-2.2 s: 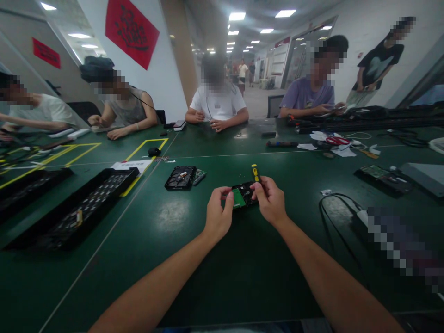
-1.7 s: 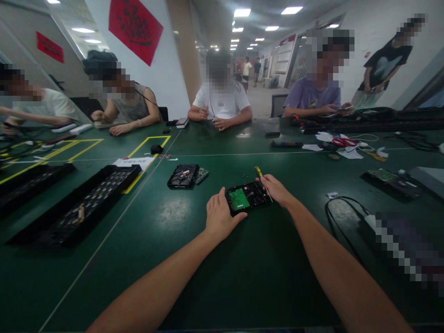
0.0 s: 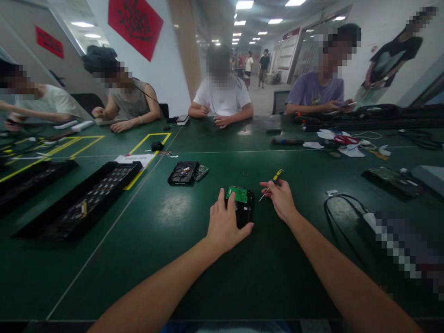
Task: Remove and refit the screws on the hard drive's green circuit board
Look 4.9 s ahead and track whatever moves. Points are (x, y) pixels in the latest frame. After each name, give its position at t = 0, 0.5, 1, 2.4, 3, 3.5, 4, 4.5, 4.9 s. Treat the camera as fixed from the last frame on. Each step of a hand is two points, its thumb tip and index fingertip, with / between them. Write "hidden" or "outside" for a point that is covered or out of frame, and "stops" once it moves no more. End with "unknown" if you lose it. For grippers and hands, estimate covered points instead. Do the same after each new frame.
yellow and black screwdriver: (273, 182) (278, 179) (273, 177) (261, 184) stops
left hand: (250, 223)/(235, 192) (237, 229)/(234, 197) (239, 229)/(239, 201) (238, 224)/(240, 201) stops
right hand: (267, 180)/(274, 178) (274, 176)/(291, 168) (264, 181)/(280, 165) (255, 191)/(266, 173) (256, 192)/(266, 173) (256, 192)/(266, 173) stops

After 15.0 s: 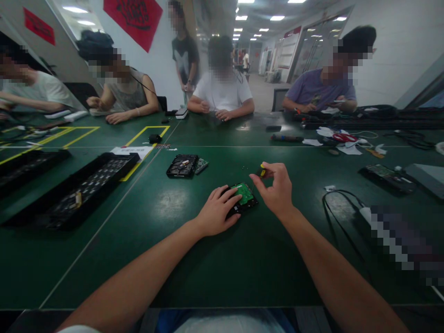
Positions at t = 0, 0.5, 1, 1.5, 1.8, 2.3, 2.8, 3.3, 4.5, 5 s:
right hand: (253, 176)/(263, 164) (252, 179)/(260, 165) (253, 179)/(258, 162) (254, 180)/(258, 163) (252, 180)/(258, 165) (252, 182)/(259, 165) (255, 181)/(261, 164) (256, 179)/(262, 163) (264, 176)/(267, 161) (260, 177)/(266, 164)

